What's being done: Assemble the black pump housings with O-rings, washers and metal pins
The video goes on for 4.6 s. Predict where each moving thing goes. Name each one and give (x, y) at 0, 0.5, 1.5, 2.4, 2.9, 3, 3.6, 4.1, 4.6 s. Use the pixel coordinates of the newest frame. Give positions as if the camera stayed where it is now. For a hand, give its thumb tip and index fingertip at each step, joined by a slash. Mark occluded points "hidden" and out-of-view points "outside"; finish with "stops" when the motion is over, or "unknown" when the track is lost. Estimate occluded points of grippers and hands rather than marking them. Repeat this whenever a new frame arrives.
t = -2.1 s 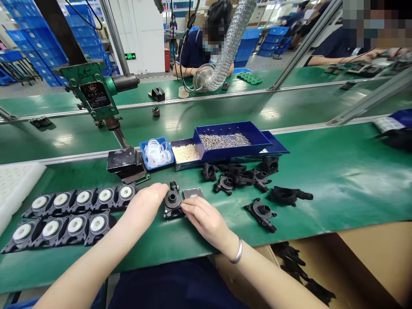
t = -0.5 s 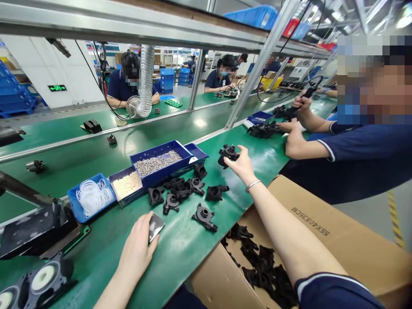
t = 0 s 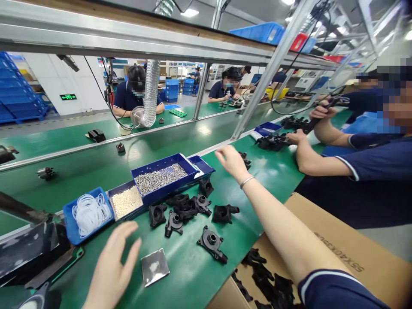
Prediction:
black pump housing: (158, 215) (158, 215) (158, 215) (158, 215) (150, 219) (142, 231) (124, 288) (120, 291) (119, 298)
small white pin: hidden hidden (148, 277) (164, 273) (175, 235) (175, 236) (150, 267) (136, 287) (133, 291)
left hand: (139, 241)/(141, 225) (139, 195)/(136, 190) (143, 278)/(143, 293) (159, 264)/(158, 272) (148, 215)/(149, 220) (138, 227)/(140, 229) (130, 300)/(124, 260) (129, 304)/(123, 266) (127, 308)/(122, 272)

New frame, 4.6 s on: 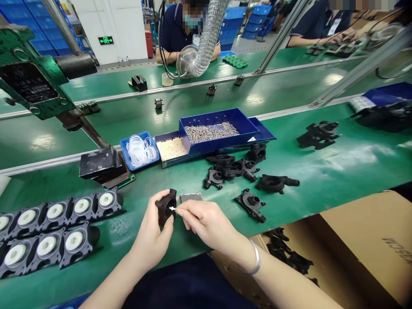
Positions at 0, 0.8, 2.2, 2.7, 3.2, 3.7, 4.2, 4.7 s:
black pump housing: (167, 208) (171, 198) (143, 180) (146, 183) (149, 186) stops
small white pin: (173, 209) (175, 198) (154, 191) stops
small white pin: hidden hidden hidden hidden (268, 130) (196, 197) stops
left hand: (173, 215)/(169, 193) (174, 210)/(171, 181) (154, 175)/(147, 167) (172, 146)/(167, 150) (201, 182)/(195, 182) (191, 189)/(192, 195) (191, 190)/(193, 196) (194, 194)/(194, 196)
right hand: (179, 210)/(186, 226) (178, 202)/(179, 208) (239, 124)/(241, 124) (244, 119)/(245, 122) (271, 134)/(260, 133) (201, 202)/(194, 203) (195, 201)/(196, 212) (198, 200)/(199, 213)

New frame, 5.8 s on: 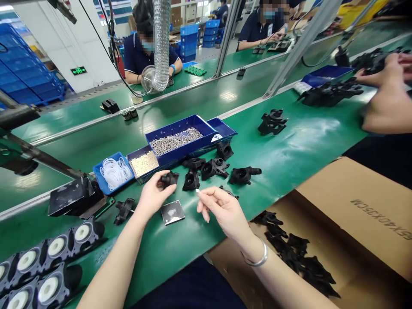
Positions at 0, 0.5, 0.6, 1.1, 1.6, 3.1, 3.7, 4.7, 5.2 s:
black pump housing: (169, 179) (154, 207) (154, 207) (153, 210) (153, 211) (137, 221) hidden (121, 220) (121, 220)
small white pin: (198, 191) (162, 210) (161, 209) (158, 212) (157, 211) (149, 227) (132, 223) stops
small white pin: hidden hidden hidden hidden hidden hidden hidden (173, 213) (164, 221)
left hand: (173, 186)/(171, 173) (144, 202)/(152, 189) (143, 204)/(151, 190) (142, 205)/(153, 194) (145, 210)/(149, 195) (144, 229)/(142, 205) (145, 168)/(144, 170) (164, 210)/(164, 218) (159, 217)/(161, 219)
right hand: (201, 194)/(200, 199) (167, 213)/(167, 220) (166, 213)/(165, 219) (163, 215)/(161, 220) (162, 214)/(163, 222) (209, 170)/(211, 184) unknown

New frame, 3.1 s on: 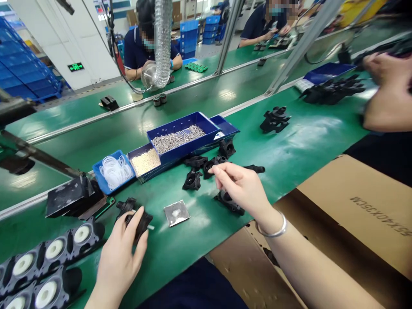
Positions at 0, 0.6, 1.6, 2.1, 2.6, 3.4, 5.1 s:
black pump housing: (140, 222) hidden (122, 222) stops
black pump housing: (192, 180) (192, 180) (192, 180) (192, 180) (192, 180) (192, 176) (162, 212)
small white pin: (151, 227) (133, 223) stops
small white pin: hidden hidden (176, 214) (167, 223) (164, 226) (203, 213) (167, 218)
left hand: (146, 230)/(144, 205) (146, 167)/(145, 169) (167, 211)/(167, 219) (162, 218)/(164, 219) (163, 223)/(162, 220) (199, 182)/(190, 179) (154, 214)/(161, 198)

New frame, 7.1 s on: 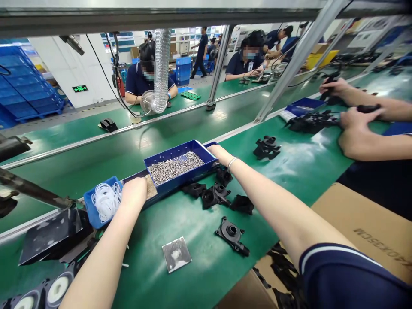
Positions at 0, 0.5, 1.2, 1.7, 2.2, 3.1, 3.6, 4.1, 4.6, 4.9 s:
black pump housing: (231, 234) (231, 234) (231, 234) (231, 234) (231, 234) (206, 241) (178, 254) (175, 253) (173, 254) (159, 239)
small white pin: hidden (214, 147) (170, 261) (173, 266) (234, 222) (262, 229) (187, 266) (182, 266) (176, 259) (174, 251)
left hand: (146, 187)/(145, 188) (158, 232)/(163, 226) (161, 258)/(162, 254) (173, 262)/(170, 270) (220, 265)/(209, 231) (209, 235)/(213, 221) (169, 244)/(174, 226) (172, 258)/(176, 237) (172, 251)/(176, 232) (161, 247)/(163, 224)
right hand: (201, 155)/(203, 152) (211, 153)/(211, 153) (175, 266)/(176, 273) (182, 276)/(184, 285) (239, 231)/(235, 233) (262, 241)/(253, 239) (195, 273)/(193, 281) (189, 270)/(201, 297) (182, 268)/(180, 279) (191, 254)/(187, 244)

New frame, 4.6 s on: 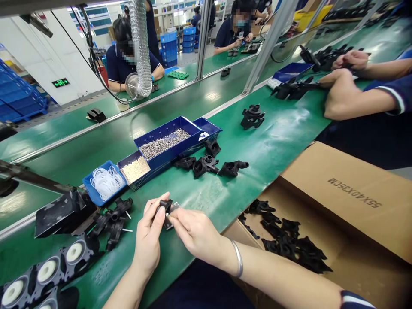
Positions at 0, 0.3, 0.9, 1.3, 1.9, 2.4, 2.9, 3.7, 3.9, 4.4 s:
black pump housing: (165, 212) (151, 201) (162, 212) (127, 192) hidden hidden hidden hidden hidden hidden
black pump housing: (185, 162) (185, 162) (185, 162) (185, 162) (185, 162) (185, 162) (185, 162) (185, 162) (185, 162) (176, 198)
small white pin: (167, 215) (163, 207) (149, 208) (142, 208) (135, 205) stops
small white pin: hidden hidden hidden hidden hidden (198, 112) (167, 211) (172, 211) (193, 172) (184, 190)
left hand: (163, 208)/(166, 195) (152, 206)/(153, 189) (167, 215)/(170, 200) (135, 204)/(138, 189) (144, 169)/(140, 168) (144, 182)/(141, 187) (161, 206)/(161, 216) (173, 211)/(170, 214) (171, 195)/(173, 185) (163, 186)/(181, 189)
right hand: (172, 219)/(172, 228) (178, 207)/(176, 203) (204, 194)/(201, 200) (215, 138)/(210, 143) (186, 131)/(188, 130) (193, 112)/(196, 115) (170, 211)/(172, 218) (172, 214)/(178, 220) (193, 176)/(192, 182) (185, 189)/(186, 196)

